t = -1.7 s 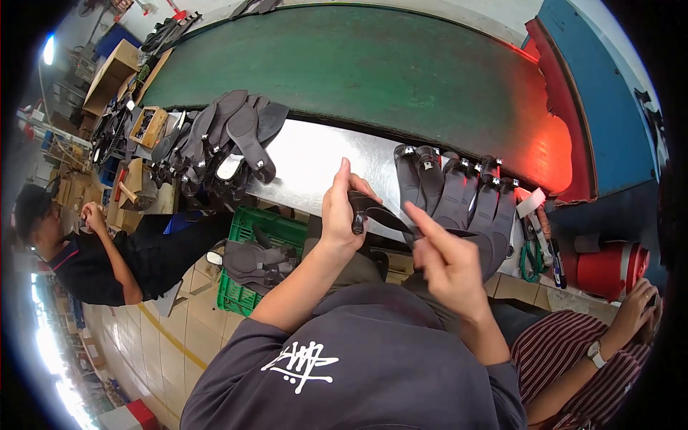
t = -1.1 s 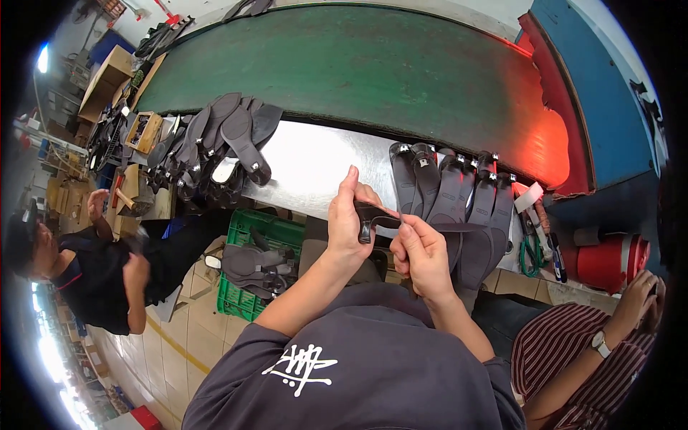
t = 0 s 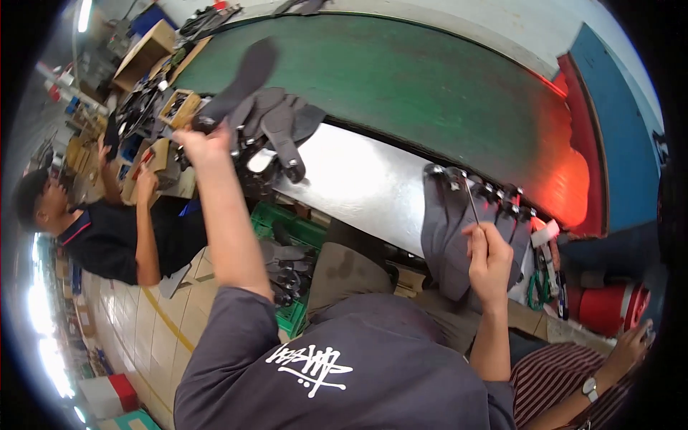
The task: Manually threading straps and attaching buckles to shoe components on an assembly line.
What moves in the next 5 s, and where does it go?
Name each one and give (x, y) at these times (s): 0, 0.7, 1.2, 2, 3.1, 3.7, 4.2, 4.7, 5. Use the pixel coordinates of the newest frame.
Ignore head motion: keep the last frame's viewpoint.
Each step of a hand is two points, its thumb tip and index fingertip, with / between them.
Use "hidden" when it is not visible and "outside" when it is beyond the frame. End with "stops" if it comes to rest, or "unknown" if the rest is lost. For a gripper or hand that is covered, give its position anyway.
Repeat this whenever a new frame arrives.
thin metal trimming blade: (471, 202) (453, 164) (447, 186) (415, 215) hidden (443, 217) (403, 228) (436, 214) (406, 228)
black heeled shoe sole: (456, 220) (466, 235) (401, 231) (410, 252) (405, 238) (435, 223) (446, 237) (441, 236) (437, 235)
left hand: (170, 129)/(191, 111) (355, 162)/(368, 159) (401, 162)/(418, 179) (402, 181)/(412, 208) (368, 154)/(392, 184) (386, 169)/(399, 195) (364, 179)/(399, 214) (368, 176)/(402, 213) (362, 167)/(396, 208)
right hand: (475, 232)/(469, 233) (451, 189)/(456, 171) (436, 219)/(439, 194) (422, 239)/(417, 215) (405, 256)/(412, 241) (454, 242)/(460, 227) (416, 253)/(420, 228) (435, 244)/(424, 231) (422, 250)/(426, 251)

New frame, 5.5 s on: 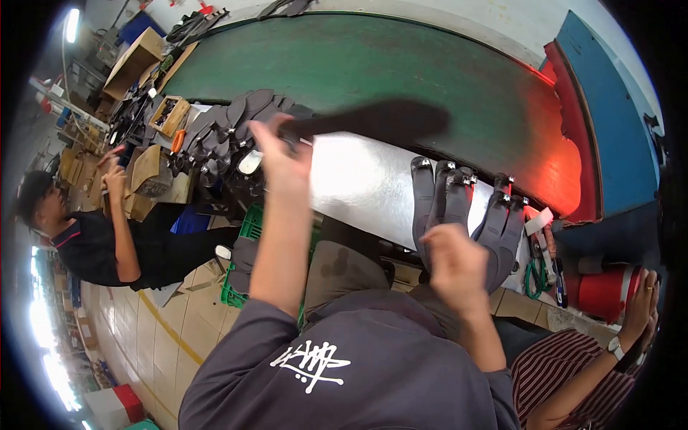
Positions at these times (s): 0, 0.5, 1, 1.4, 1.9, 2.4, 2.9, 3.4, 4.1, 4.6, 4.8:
thin metal trimming blade: (435, 187) (466, 158) (442, 205) (408, 232) (399, 238) (410, 237) (392, 243) (407, 246) (405, 245) (373, 249) (388, 237)
black heeled shoe sole: (363, 119) (208, 120) hidden hidden hidden hidden hidden hidden hidden hidden hidden
black heeled shoe sole: (456, 206) (453, 229) (390, 250) (384, 261) (393, 268) (391, 274) (389, 272) (391, 271) (385, 264) (369, 247) (360, 221)
left hand: (249, 125)/(280, 123) (180, 130)/(186, 127) (420, 179)/(439, 194) (400, 192)/(413, 217) (385, 209)/(417, 213) (397, 213)/(426, 220) (378, 207)/(411, 208) (381, 208)/(409, 199) (370, 194)/(400, 214) (348, 168)/(372, 186) (306, 119)/(355, 134)
right hand: (434, 241)/(430, 241) (460, 182)/(464, 168) (434, 227)/(429, 207) (418, 257)/(426, 221) (406, 259)/(403, 233) (417, 257)/(407, 239) (403, 266)/(405, 233) (406, 257)/(406, 232) (417, 251)/(411, 253) (383, 271)/(390, 264) (378, 254)/(385, 233)

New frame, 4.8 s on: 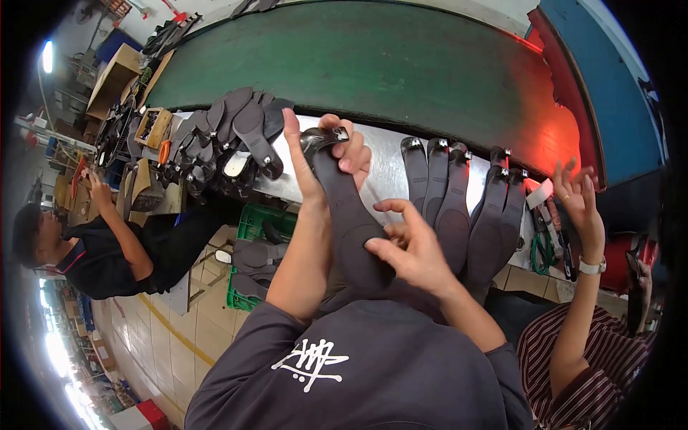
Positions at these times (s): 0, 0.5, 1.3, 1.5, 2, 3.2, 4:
thin metal trimming blade: (381, 225) (422, 182) (411, 199) (382, 214) (360, 249) (447, 166) (484, 159)
black heeled shoe sole: (348, 213) (407, 220) (427, 218) (430, 222) (433, 217) (228, 72) hidden
left hand: (280, 113)/(331, 122) (357, 166)/(371, 188) (353, 172)/(374, 206) (351, 168)/(366, 201) (348, 165)/(363, 193) (200, 122)/(210, 110) (352, 157)/(361, 153)
right hand: (372, 244)/(378, 222) (440, 227)/(443, 189) (417, 225)/(404, 215) (405, 240)/(404, 234) (375, 266)/(378, 264) (449, 195)/(449, 170) (459, 182)/(467, 167)

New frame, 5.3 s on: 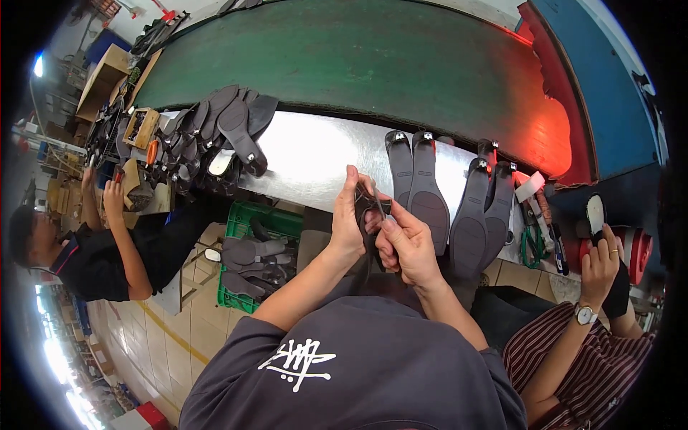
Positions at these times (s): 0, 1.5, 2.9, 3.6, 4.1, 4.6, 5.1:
thin metal trimming blade: (378, 204) (411, 193) (400, 203) (423, 164) (436, 141) (463, 127) (408, 162)
black heeled shoe sole: (369, 243) (404, 207) (405, 221) (373, 133) (180, 123) hidden hidden
black heeled shoe sole: (427, 193) (427, 193) (427, 193) (427, 193) (427, 193) (439, 186) (374, 242)
left hand: (343, 168)/(367, 192) (358, 163)/(368, 179) (352, 180)/(361, 209) (282, 132)/(297, 141) (142, 153)/(159, 145) (141, 179)/(154, 166) (362, 165)/(385, 187)
right hand: (386, 221)/(376, 198) (432, 221)/(439, 206) (404, 228)/(394, 220) (374, 256)/(372, 257) (437, 170)/(442, 151) (447, 152)/(448, 136) (396, 215)/(396, 187)

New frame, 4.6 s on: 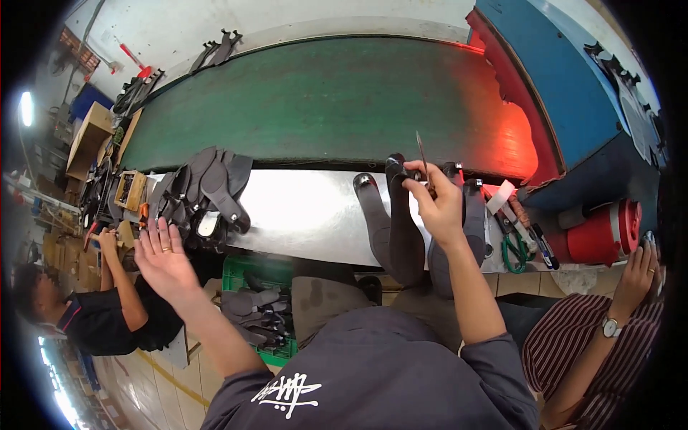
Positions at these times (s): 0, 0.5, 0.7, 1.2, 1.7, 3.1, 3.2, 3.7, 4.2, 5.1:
thin metal trimming blade: (423, 157) (373, 202) (350, 223) (343, 244) (363, 240) (349, 270) (341, 275) (393, 214) (350, 243) (359, 238)
black heeled shoe sole: (403, 220) (351, 280) (337, 277) (345, 274) (355, 275) (353, 280) (350, 273) (370, 226) (391, 243) (381, 243)
left hand: (137, 241)/(147, 228) (333, 211)/(357, 228) (319, 210)/(338, 225) (320, 208)/(344, 229) (328, 216)/(359, 223) (333, 210)/(350, 238) (336, 205)/(348, 235) (308, 192)/(331, 201) (316, 209)/(336, 225) (312, 205)/(328, 227)
right hand: (411, 184)/(409, 169) (370, 252)/(365, 228) (372, 248)/(361, 222) (356, 262)/(353, 226) (373, 253)/(358, 237) (366, 278)/(374, 276) (367, 285)/(370, 279) (411, 233)/(418, 223) (375, 260)/(369, 229) (376, 257)/(372, 243)

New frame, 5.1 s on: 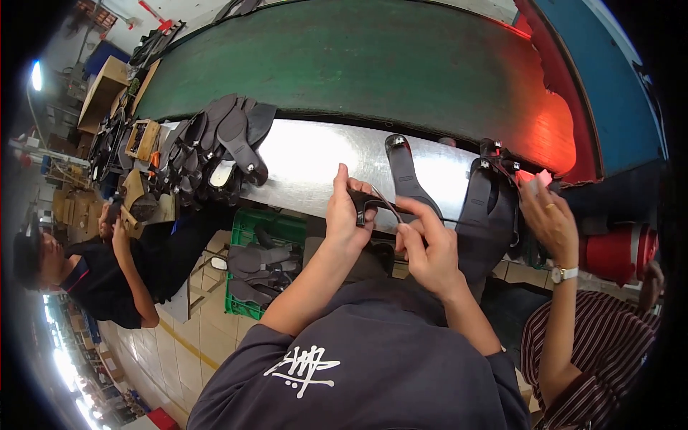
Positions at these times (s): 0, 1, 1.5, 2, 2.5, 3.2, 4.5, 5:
thin metal trimming blade: (387, 204) (402, 180) (407, 171) (399, 187) (389, 207) (367, 222) (423, 184) (389, 191)
black heeled shoe sole: (409, 213) (198, 128) hidden hidden hidden hidden hidden hidden
black heeled shoe sole: (409, 187) (409, 187) (408, 196) (430, 230) (444, 221) (430, 232) (365, 247) (396, 242)
left hand: (338, 163)/(352, 189) (152, 162)/(163, 158) (146, 199)/(152, 188) (374, 165)/(380, 182) (351, 163)/(372, 194) (341, 162)/(366, 192) (345, 137)/(383, 159) (369, 155)/(388, 184)
right hand: (403, 228)/(400, 212) (414, 201)/(433, 172) (405, 208)/(416, 193) (424, 228)/(424, 203) (398, 224)/(394, 200) (386, 245)/(391, 245) (420, 212)/(415, 187) (396, 217)/(396, 177)

